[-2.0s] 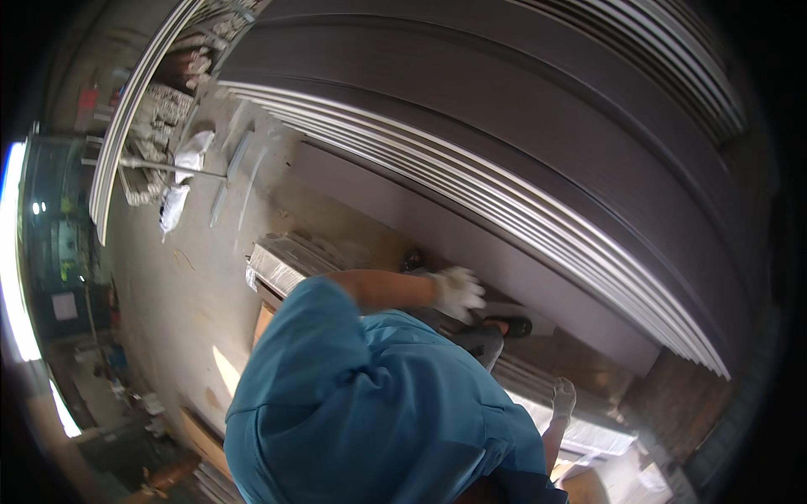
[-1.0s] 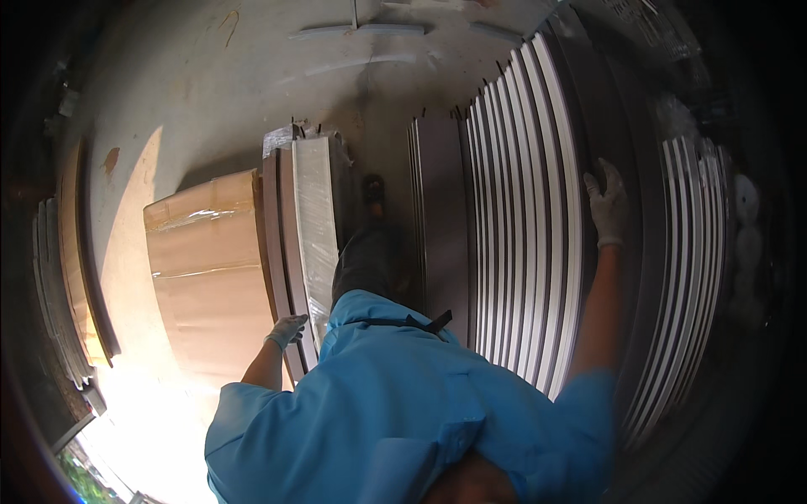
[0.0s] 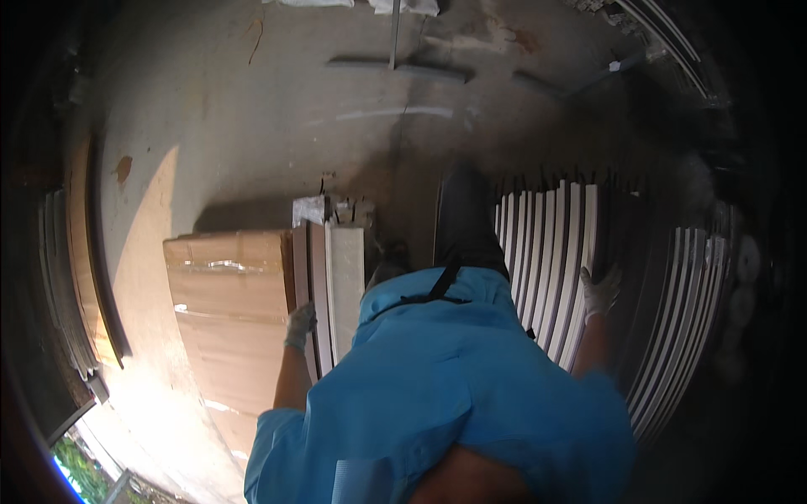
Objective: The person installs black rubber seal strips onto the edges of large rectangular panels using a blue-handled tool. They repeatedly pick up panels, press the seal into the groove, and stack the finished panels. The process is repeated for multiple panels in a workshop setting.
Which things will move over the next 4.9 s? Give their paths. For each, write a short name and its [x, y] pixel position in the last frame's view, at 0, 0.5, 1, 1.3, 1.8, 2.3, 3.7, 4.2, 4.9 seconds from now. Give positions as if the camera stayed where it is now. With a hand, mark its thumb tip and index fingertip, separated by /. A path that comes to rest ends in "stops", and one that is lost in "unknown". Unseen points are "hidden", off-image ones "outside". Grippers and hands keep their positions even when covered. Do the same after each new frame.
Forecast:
blue utility knife: hidden hidden outside outside outside outside outside outside [694, 60]
long black rubber seal strip: hidden outside outside outside outside outside outside outside [662, 20]
left hand: [309, 303]/[312, 303] [382, 113]/[380, 114] outside outside outside outside outside outside [644, 19]/[643, 16]
right hand: [582, 269]/[618, 261] [615, 194]/[625, 197] [607, 126]/[610, 127] [586, 89]/[588, 95] [578, 57]/[582, 60] outside outside outside [680, 50]/[681, 49]

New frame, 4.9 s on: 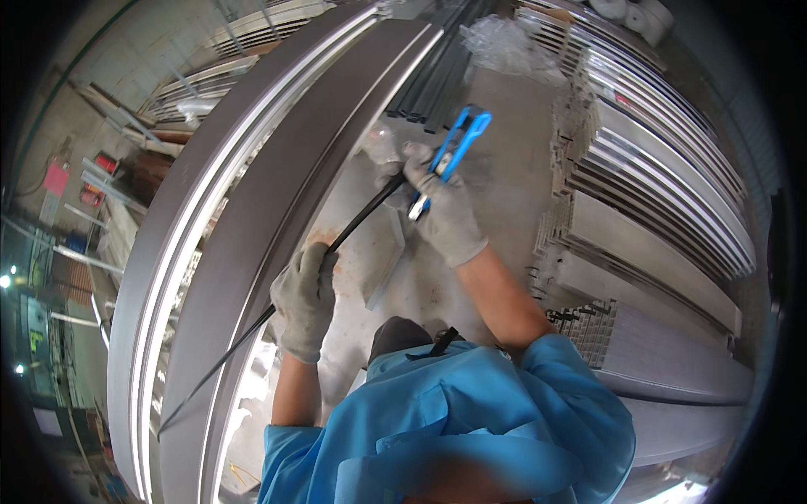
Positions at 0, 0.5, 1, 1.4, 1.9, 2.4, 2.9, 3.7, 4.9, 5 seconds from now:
blue utility knife: [450, 157] [454, 36] [436, 28] [456, 10] [442, 21] [442, 24] [444, 22] [468, 30] [414, 54] [412, 61]
long black rubber seal strip: [338, 242] [355, 117] [369, 90] [394, 72] [389, 72] [391, 65] [373, 53] [379, 90] [398, 71] [397, 70]
left hand: [333, 255]/[326, 253] [355, 155]/[347, 147] [371, 110]/[365, 104] [419, 59]/[416, 59] [409, 60]/[405, 61] [414, 49]/[409, 42] [423, 39]/[419, 35] [381, 87]/[376, 79] [400, 87]/[391, 90] [400, 85]/[391, 89]
right hand: [409, 168]/[404, 154] [432, 52]/[431, 41] [426, 42]/[423, 42] [446, 20]/[443, 21] [430, 31]/[429, 32] [429, 32]/[428, 35] [431, 30]/[429, 33] [465, 32]/[462, 35] [422, 65]/[422, 59] [418, 71]/[419, 64]

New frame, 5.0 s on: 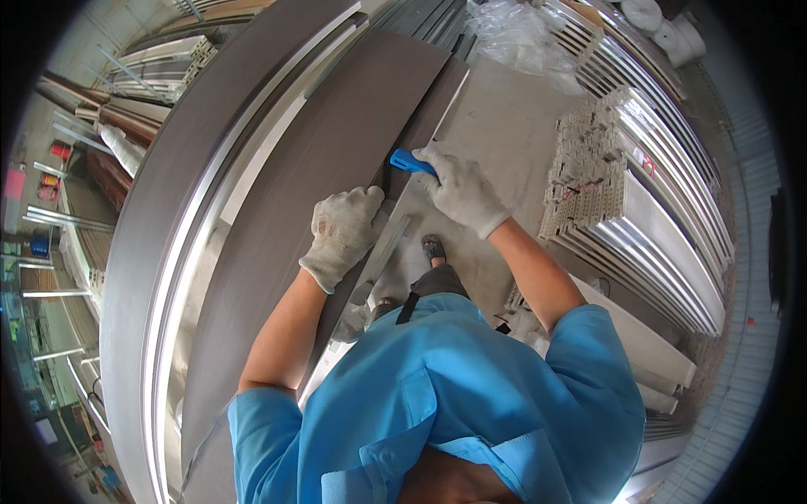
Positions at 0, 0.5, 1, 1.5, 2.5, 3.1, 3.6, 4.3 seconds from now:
blue utility knife: [414, 163] [487, 88] [458, 84] [408, 177] [416, 155] [314, 353] [318, 342] [322, 336]
long black rubber seal strip: [385, 183] [381, 177] [389, 176] [343, 235] [308, 345] [243, 403] [255, 435] [268, 439]
left hand: [388, 209]/[371, 211] [386, 208]/[370, 210] [387, 208]/[372, 211] [333, 273]/[323, 251] [300, 398]/[286, 403] [307, 384]/[297, 376] [239, 482]/[231, 481] [256, 483]/[252, 484]
right hand: [420, 169]/[422, 149] [480, 82]/[486, 77] [454, 83]/[460, 79] [407, 183]/[411, 164] [415, 160]/[420, 148] [318, 365]/[320, 342] [318, 352]/[321, 330] [319, 343]/[328, 328]

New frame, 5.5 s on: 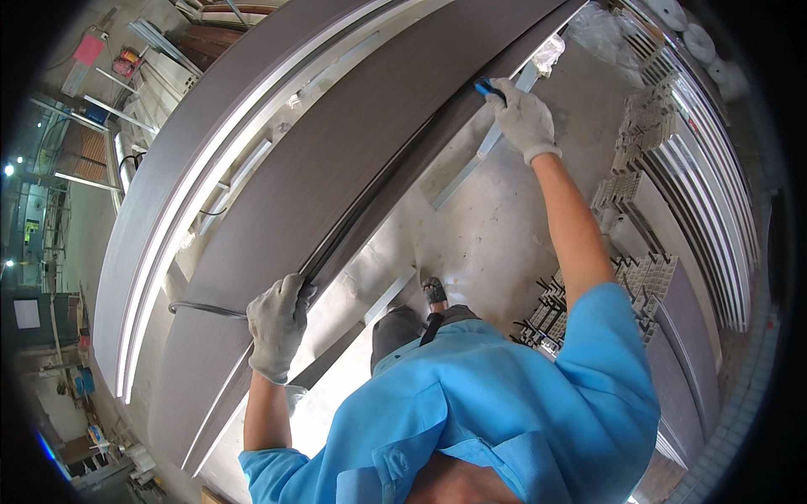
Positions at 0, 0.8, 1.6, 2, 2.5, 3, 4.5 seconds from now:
blue utility knife: [492, 92] [365, 229] [394, 208] [363, 232] [272, 351] [276, 350] [239, 416]
long black rubber seal strip: [397, 161] [340, 238] [294, 294] [286, 307] [257, 343] [230, 381] [198, 433]
left hand: [304, 289]/[299, 283] [336, 274]/[324, 272] [234, 385]/[228, 389] [242, 387]/[234, 389] [247, 380]/[242, 369] [195, 436]/[192, 433] [186, 464]/[192, 465]
right hand: [488, 95]/[492, 84] [366, 239]/[374, 220] [387, 213]/[395, 192] [359, 239]/[373, 226] [270, 361]/[277, 344] [273, 356]/[279, 339] [235, 420]/[239, 407]

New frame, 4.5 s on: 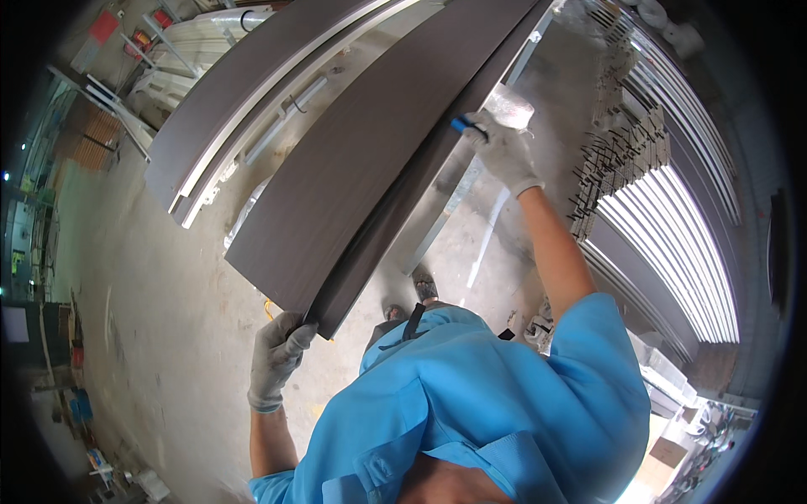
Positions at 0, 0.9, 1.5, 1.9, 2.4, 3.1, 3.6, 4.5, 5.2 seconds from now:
blue utility knife: [469, 127] [490, 81] [403, 213] [364, 294] [389, 276] [407, 250] [423, 188] [348, 300] [402, 272]
long black rubber seal strip: [454, 101] [460, 92] [390, 177] [356, 225] [343, 243] [343, 249] [374, 213] [338, 249] [346, 234]
left hand: [307, 319]/[313, 331] [298, 327]/[298, 335] [309, 311]/[309, 320] [322, 317]/[323, 313] [316, 319]/[326, 332] [311, 315]/[320, 325] [318, 321]/[326, 331] [321, 319]/[327, 323] [315, 311]/[320, 307]
right hand: [465, 130]/[468, 118] [491, 85]/[494, 78] [404, 226]/[413, 207] [360, 302]/[366, 276] [382, 286]/[395, 260] [398, 259]/[413, 235] [419, 196]/[434, 187] [349, 317]/[362, 295] [390, 279]/[405, 252]

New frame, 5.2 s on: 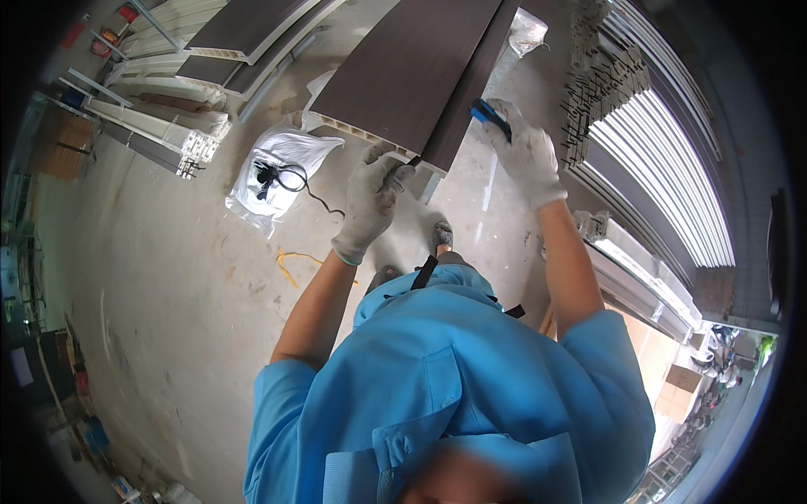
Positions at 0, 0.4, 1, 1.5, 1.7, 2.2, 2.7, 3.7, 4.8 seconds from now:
blue utility knife: [492, 120] [455, 128] [483, 184] [437, 242] [468, 208] [441, 222] [482, 240] [587, 115] outside
long black rubber seal strip: [473, 57] [469, 65] [470, 62] [470, 62] [470, 62] [469, 66] [454, 18] stops
black rubber seal supply length: hidden hidden hidden hidden hidden hidden [391, 257] outside outside
left hand: [409, 167]/[408, 169] [407, 166]/[408, 174] [426, 216]/[413, 193] [419, 242]/[412, 218] [397, 200]/[385, 178] [390, 227]/[397, 232] [370, 260]/[380, 271] outside outside
right hand: [483, 125]/[490, 105] [460, 138]/[465, 117] [466, 191]/[477, 168] [461, 252]/[447, 233] [481, 235]/[483, 224] [452, 239]/[459, 224] [486, 243]/[495, 240] [576, 118]/[576, 120] outside

